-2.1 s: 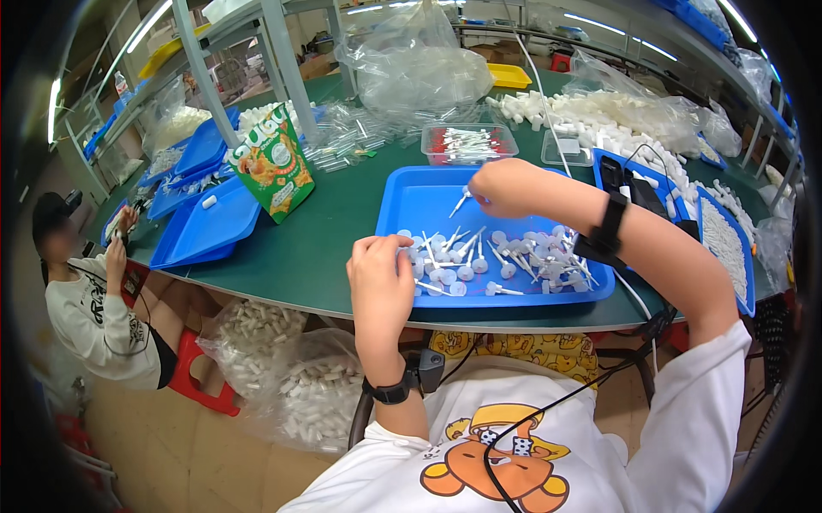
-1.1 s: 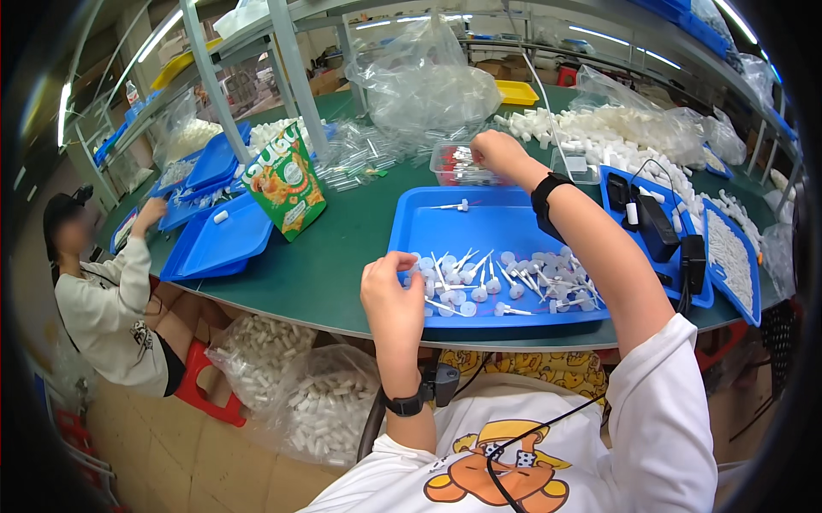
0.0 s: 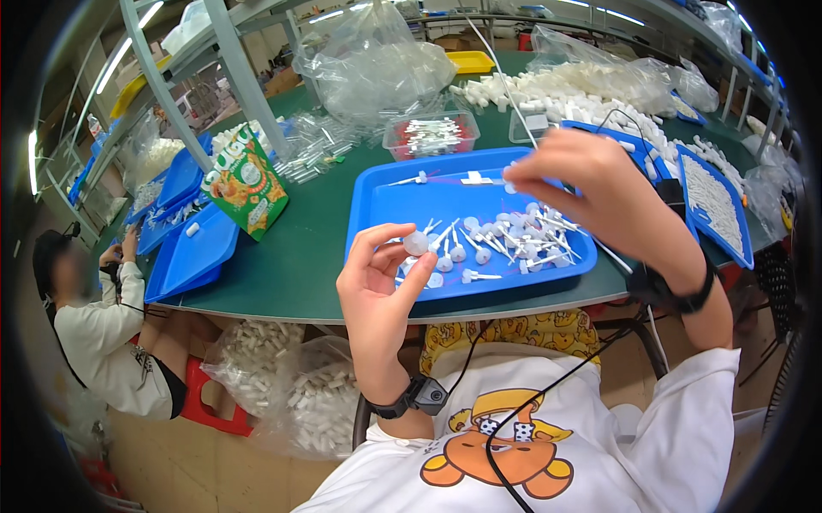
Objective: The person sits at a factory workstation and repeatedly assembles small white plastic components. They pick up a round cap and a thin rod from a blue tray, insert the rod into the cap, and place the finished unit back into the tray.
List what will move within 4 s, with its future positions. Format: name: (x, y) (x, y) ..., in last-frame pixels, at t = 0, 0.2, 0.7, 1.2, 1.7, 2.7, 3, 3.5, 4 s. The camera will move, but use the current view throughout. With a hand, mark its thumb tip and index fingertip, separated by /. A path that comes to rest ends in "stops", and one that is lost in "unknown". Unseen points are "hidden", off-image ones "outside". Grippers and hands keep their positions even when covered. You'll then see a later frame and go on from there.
round translucent white cap: (415, 242) (442, 270) (496, 307) (505, 303) (511, 301) (527, 315) stops
thin white rod with red wires: (480, 180) (549, 292) (564, 319) (565, 313) (572, 305) (556, 317) (557, 319) (551, 324) (551, 323)
left hand: (427, 259)/(407, 231) (454, 286)/(436, 247) (489, 327)/(500, 282) (504, 322)/(510, 281) (511, 322)/(513, 279) (529, 341)/(529, 294) (529, 344)/(529, 297) stops
right hand: (525, 189)/(512, 175) (595, 291)/(588, 282) (598, 327)/(597, 312) (602, 317)/(602, 305) (611, 318)/(612, 297) (598, 335)/(595, 310) (593, 331)/(597, 303) (593, 336)/(588, 316) (575, 332)/(583, 304)

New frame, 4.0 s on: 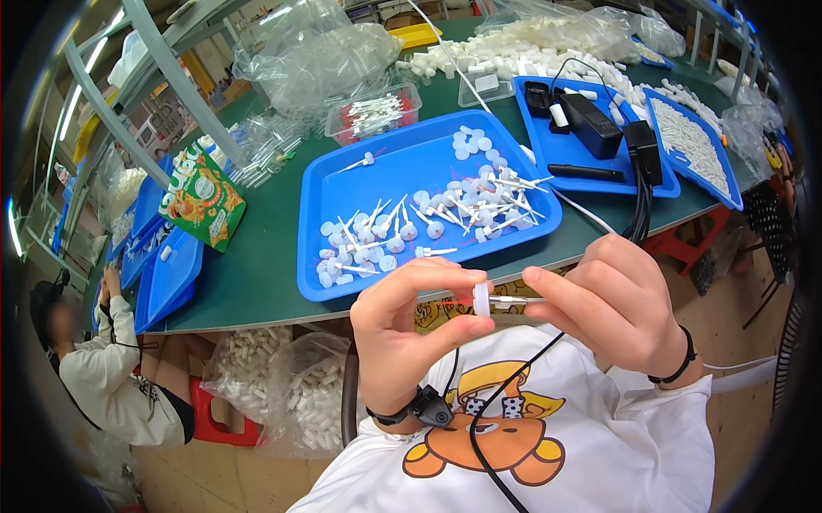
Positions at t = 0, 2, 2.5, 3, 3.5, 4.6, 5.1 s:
round translucent white cap: (480, 300) (497, 332) (462, 298) (449, 293) (461, 310) (491, 332) (499, 340)
thin white rod with red wires: (509, 300) (513, 332) (499, 293) (484, 275) (498, 291) (524, 324) (526, 338)
tapered white plastic sleeve: hidden hidden hidden hidden (691, 131) (563, 312) (542, 334)
left hand: (494, 326)/(471, 276) (502, 351)/(489, 319) (469, 322)/(459, 287) (461, 315)/(446, 273) (476, 334)/(465, 287) (505, 366)/(499, 313) (513, 377)/(511, 326)
right hand: (540, 307)/(543, 276) (530, 353)/(523, 322) (580, 229)/(576, 204) (682, 149)/(680, 145) (689, 133)/(692, 131) (569, 323)/(572, 297) (544, 339)/(551, 318)

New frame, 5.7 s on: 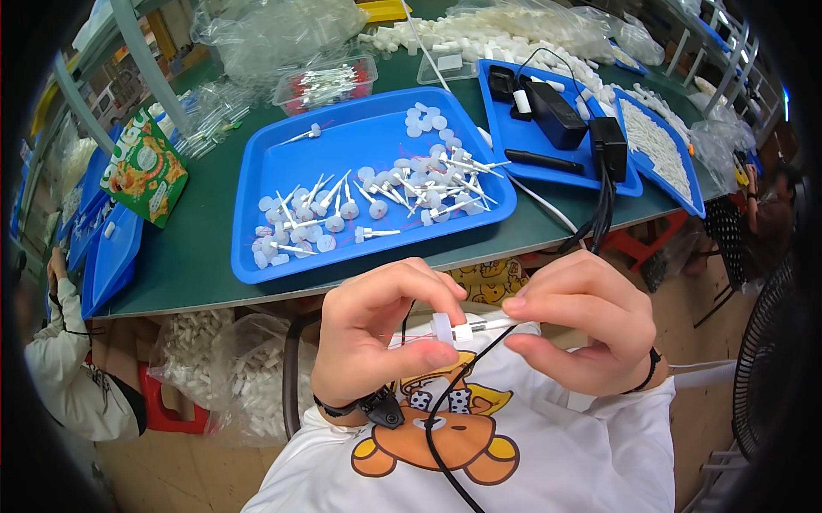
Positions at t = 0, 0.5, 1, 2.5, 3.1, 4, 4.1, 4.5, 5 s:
assembled white cap and stem unit: (306, 135) (306, 135) (306, 135) (306, 135) (309, 144) (314, 156) stops
round translucent white cap: (442, 330) (450, 327) (426, 278) hidden hidden hidden hidden (426, 131) (426, 131)
thin white rod with red wires: (469, 330) (475, 327) (443, 275) hidden hidden hidden hidden (438, 128) (438, 128)
tapered white plastic sleeve: (497, 323) (497, 323) (459, 271) hidden hidden hidden hidden (455, 123) (455, 123)
round translucent white cap: hidden hidden hidden (267, 204) (239, 188) (248, 187) (247, 186) (260, 184) (347, 261)
thin white rod with red wires: hidden hidden hidden hidden hidden hidden hidden (319, 71) (436, 270)
left hand: (459, 366)/(455, 316) (460, 360)/(456, 315) (411, 296)/(409, 259) (263, 207)/(256, 200) (235, 189)/(231, 172) (243, 189)/(244, 170) (243, 189)/(243, 170) (256, 194)/(250, 164) (349, 294)/(336, 230)
right hand: (502, 335)/(511, 306) (498, 334)/(503, 307) (486, 270)/(483, 256) (323, 86)/(325, 84) (320, 139)/(315, 137) (344, 80)/(344, 76) (342, 75)/(342, 71) (330, 78)/(327, 65) (468, 262)/(438, 255)

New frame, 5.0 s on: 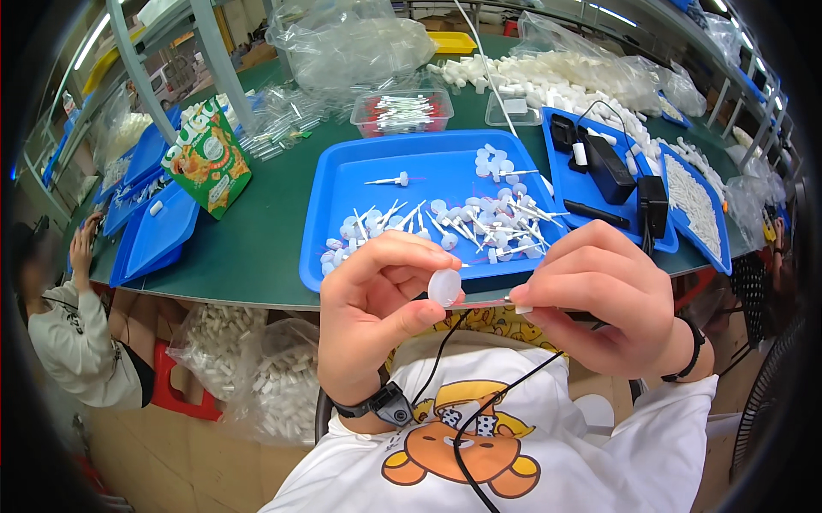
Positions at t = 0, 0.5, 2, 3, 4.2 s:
round translucent white cap: (444, 286) (471, 300) (499, 301) (516, 313) (479, 318)
thin white rod with red wires: (519, 303) (536, 285) (522, 302) (534, 305) (511, 317)
left hand: (442, 315)/(438, 258) (466, 323)/(472, 274) (496, 327)/(500, 278) (519, 331)/(517, 296) (481, 336)/(483, 307)
right hand: (541, 299)/(528, 290) (554, 291)/(547, 276) (537, 314)/(540, 286) (541, 320)/(538, 311) (679, 210)/(679, 205)

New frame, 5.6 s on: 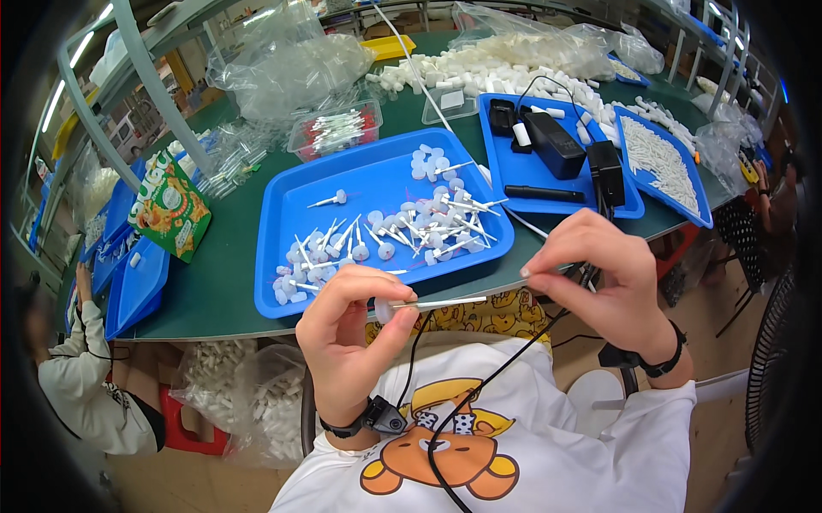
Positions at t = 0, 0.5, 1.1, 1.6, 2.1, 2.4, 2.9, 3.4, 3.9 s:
round translucent white cap: (384, 308) (397, 314) (423, 337) (432, 343) (433, 351) (437, 354) (435, 358) (431, 356) (425, 312)
thin white rod with red wires: (434, 304) (442, 309) (451, 328) (455, 338) (454, 344) (459, 348) (458, 352) (450, 351) (441, 307)
tapered white plastic sleeve: (525, 273) (494, 304) (481, 321) (481, 336) (480, 342) (486, 343) (483, 350) (474, 348) (455, 302)
left hand: (413, 314)/(401, 291) (425, 318)/(414, 295) (451, 334)/(441, 311) (454, 341)/(448, 319) (456, 347)/(451, 324) (458, 349)/(456, 326) (456, 355)/(452, 331) (452, 353)/(448, 329) (422, 334)/(402, 283)
right hand: (534, 283)/(536, 266) (502, 312)/(506, 293) (483, 329)/(490, 309) (482, 340)/(484, 324) (477, 345)/(485, 330) (482, 345)/(487, 331) (481, 354)/(482, 336) (485, 349)/(485, 335) (473, 300)/(474, 293)

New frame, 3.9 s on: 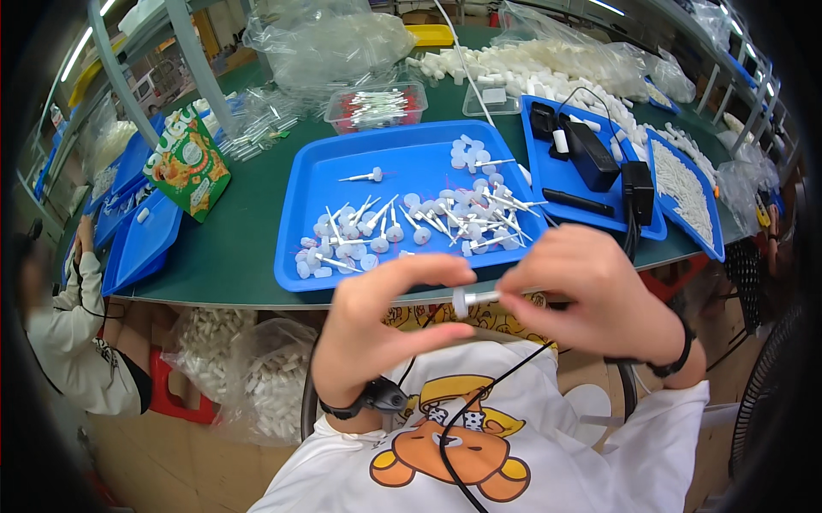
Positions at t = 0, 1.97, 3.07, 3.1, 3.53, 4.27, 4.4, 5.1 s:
round translucent white cap: (460, 303) hidden (445, 160) stops
thin white rod with red wires: (477, 299) hidden (454, 165) stops
tapered white plastic sleeve: (492, 296) hidden (468, 173) stops
round translucent white cap: hidden (296, 206) (347, 241) (354, 245) (402, 284) (426, 298) (426, 297) (451, 301)
thin white rod with red wires: hidden hidden (451, 226) (460, 245) (483, 292) (500, 274) (499, 275) (475, 298)
left hand: (457, 324)/(448, 269) (299, 206)/(289, 206) (360, 263)/(328, 223) (367, 270)/(338, 227) (397, 318)/(399, 259) (423, 327)/(422, 273) (424, 327)/(421, 272) (458, 332)/(440, 277)
right hand: (515, 296)/(518, 289) (368, 106)/(368, 101) (478, 219)/(470, 198) (483, 240)/(478, 219) (510, 296)/(507, 278) (526, 274)/(527, 260) (527, 278)/(527, 261) (504, 313)/(497, 288)

